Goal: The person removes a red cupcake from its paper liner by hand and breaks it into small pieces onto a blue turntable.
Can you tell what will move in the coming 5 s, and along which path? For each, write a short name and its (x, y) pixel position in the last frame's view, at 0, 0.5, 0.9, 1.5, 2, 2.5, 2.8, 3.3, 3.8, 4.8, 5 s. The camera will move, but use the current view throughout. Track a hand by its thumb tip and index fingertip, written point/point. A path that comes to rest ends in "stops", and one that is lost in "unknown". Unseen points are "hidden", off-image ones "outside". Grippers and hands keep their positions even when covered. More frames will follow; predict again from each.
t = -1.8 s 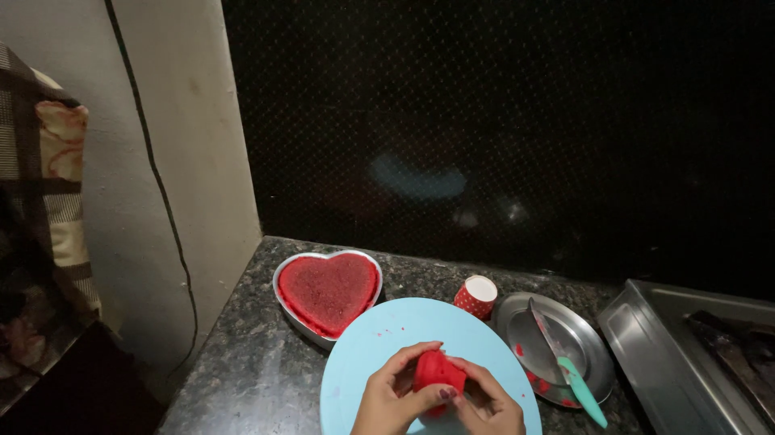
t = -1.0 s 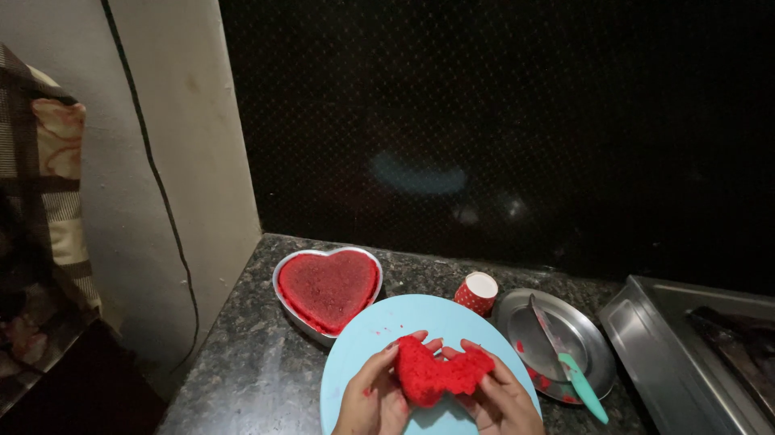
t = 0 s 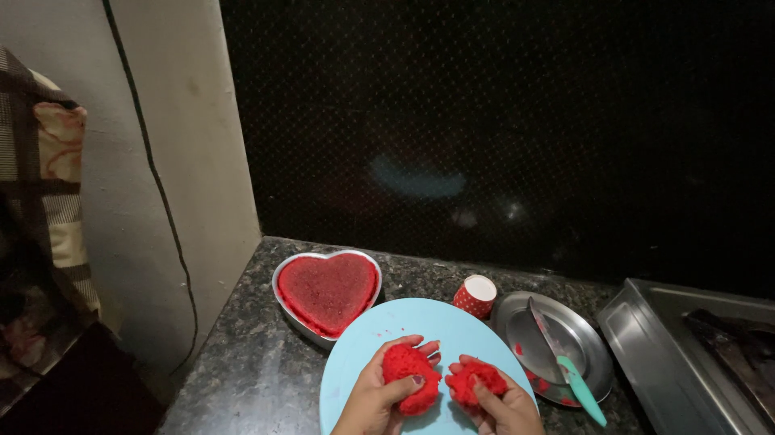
small red cake chunk: (476, 382) (471, 375) (469, 381) (465, 374) (466, 381) (464, 376) (476, 381) (467, 382) (465, 389) (470, 389) (464, 394)
left hand: (419, 379)/(417, 339) (416, 363)/(414, 338) (416, 360)/(413, 344) (380, 340)/(412, 346) (378, 338)/(413, 347) (378, 339)/(411, 344) (379, 337)/(411, 345) (380, 338)/(411, 345) (394, 343)/(412, 344) (422, 380)/(415, 346) (417, 365)/(414, 343)
right hand: (479, 377)/(469, 362) (507, 370)/(468, 350) (481, 385)/(472, 361) (504, 384)/(466, 354) (482, 385)/(473, 361) (485, 395)/(468, 358) (463, 395)/(473, 359) (477, 385)/(463, 363) (472, 385)/(466, 366) (474, 379)/(465, 365) (478, 365)/(460, 371)

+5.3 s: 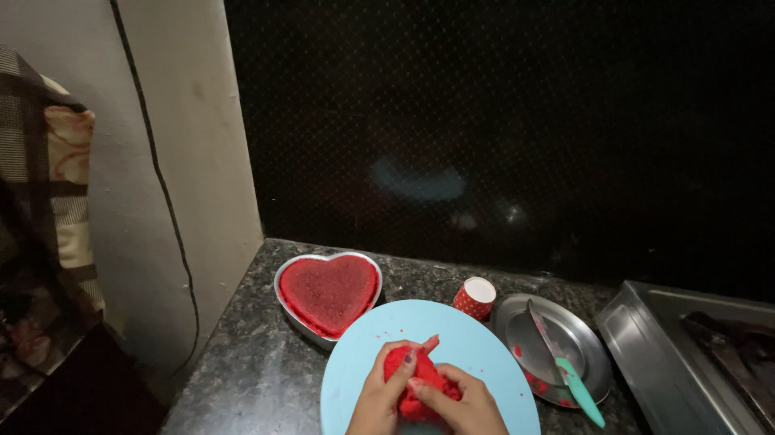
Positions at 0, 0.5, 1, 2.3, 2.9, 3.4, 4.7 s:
red cupcake: (414, 381) (418, 386) (421, 380) (429, 364) (412, 356) (413, 364) (417, 375)
small red cake chunk: (446, 393) hidden hidden hidden (478, 379) (456, 370) (458, 376)
left hand: (404, 352)/(417, 347) (392, 344)/(419, 343) (427, 373)/(413, 345) (415, 357)/(409, 332) (411, 363)/(401, 323) (389, 339)/(391, 320) (451, 389)/(444, 351)
right hand: (418, 386)/(420, 382) (432, 399)/(420, 388) (441, 395)/(432, 382) (459, 388)/(445, 364) (493, 371)/(484, 354) (461, 357)/(461, 334) (479, 358)/(471, 343)

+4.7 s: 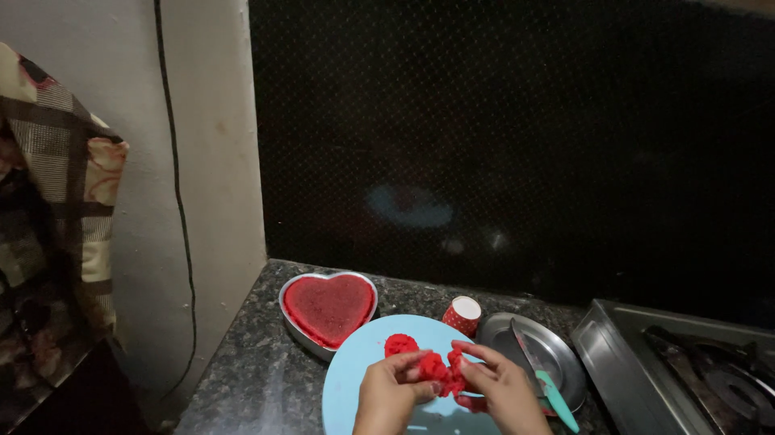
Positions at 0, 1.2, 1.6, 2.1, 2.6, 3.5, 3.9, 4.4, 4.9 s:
small red cake chunk: (441, 372) (428, 390) stops
left hand: (435, 387)/(430, 355) (421, 355)/(420, 351) (423, 368)/(422, 351) (429, 357)/(427, 338) (395, 370)/(426, 338) (415, 347)/(416, 336) (416, 348)/(414, 333) (418, 354)/(409, 319) (421, 349)/(409, 316)
right hand: (460, 361)/(454, 349) (473, 348)/(462, 341) (459, 357)/(452, 350) (454, 355)/(457, 346) (453, 361)/(455, 348) (481, 378)/(456, 365) (459, 385)/(448, 365) (462, 373)/(457, 354) (487, 348)/(489, 325)

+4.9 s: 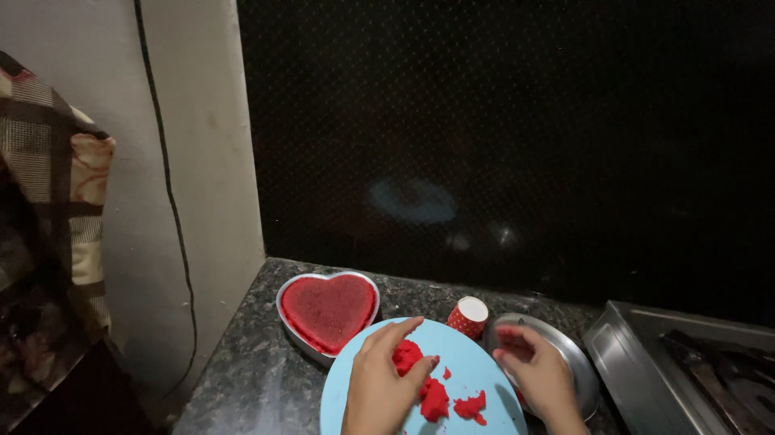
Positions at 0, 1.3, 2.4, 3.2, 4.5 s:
red polka-dot paper liner: (467, 317) (456, 278) (433, 296) stops
knife with mint-green handle: hidden hidden (530, 343) (556, 387) (556, 379)
left hand: (426, 360)/(413, 324) (411, 325)/(403, 303) (391, 336)/(388, 322) (385, 355)/(384, 340) (413, 402)/(408, 368)
right hand: (496, 355)/(497, 330) (463, 283)/(462, 277) (536, 352)/(549, 339) (545, 394)/(562, 387) (558, 390)/(563, 369)

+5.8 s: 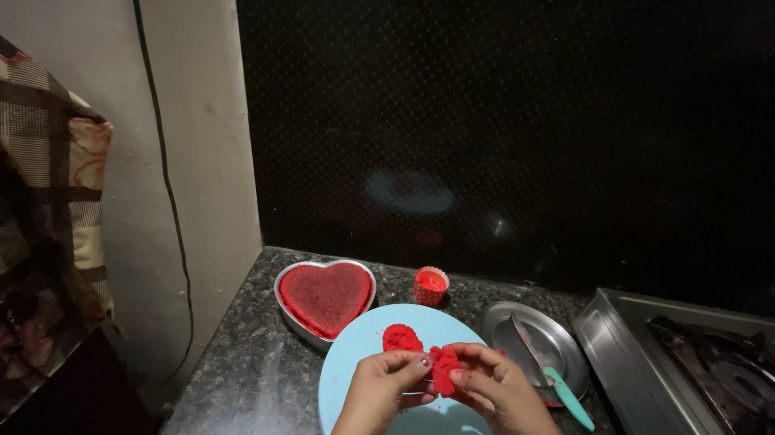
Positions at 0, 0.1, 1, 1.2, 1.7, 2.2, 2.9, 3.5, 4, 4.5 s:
small red cake chunk: (444, 372) (446, 372) (440, 371) (437, 368) (435, 371) (437, 375) (427, 376) (423, 370) (447, 371) (453, 371)
left hand: (423, 360)/(430, 363) (423, 360)/(431, 362) (425, 396)/(427, 356) (427, 398)/(425, 357) (416, 388)/(420, 355) (419, 377)/(419, 354) (414, 364)/(419, 368) (402, 350)/(415, 366) (409, 356)/(427, 368) (395, 348)/(415, 361)
right hand: (455, 367)/(452, 352) (458, 369)/(448, 351) (460, 356)/(442, 351) (461, 362)/(442, 355) (462, 372)/(443, 356) (459, 360)/(445, 356) (435, 374)/(434, 362) (419, 392)/(418, 344) (456, 358)/(446, 349) (450, 361)/(443, 349)

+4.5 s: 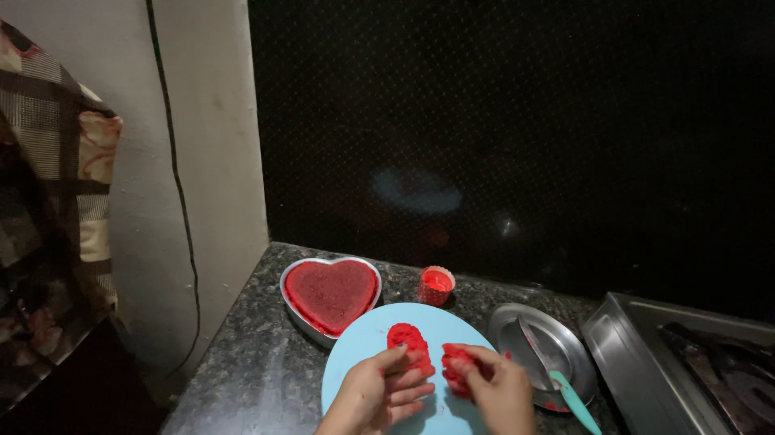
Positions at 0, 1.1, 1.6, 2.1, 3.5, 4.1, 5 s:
small red cake chunk: (458, 371) (422, 380) (426, 377) (432, 378) (444, 378) (417, 369) (378, 345)
left hand: (400, 347)/(420, 360) (406, 349)/(430, 353) (416, 364)/(420, 342) (385, 335)/(415, 330) (437, 371)/(449, 366) (409, 369)/(420, 355) (359, 337)/(373, 335)
right hand: (455, 362)/(448, 349) (442, 371)/(441, 353) (459, 354)/(454, 343) (424, 387)/(437, 355) (439, 387)/(450, 348) (461, 384)/(459, 366) (470, 406)/(464, 382)

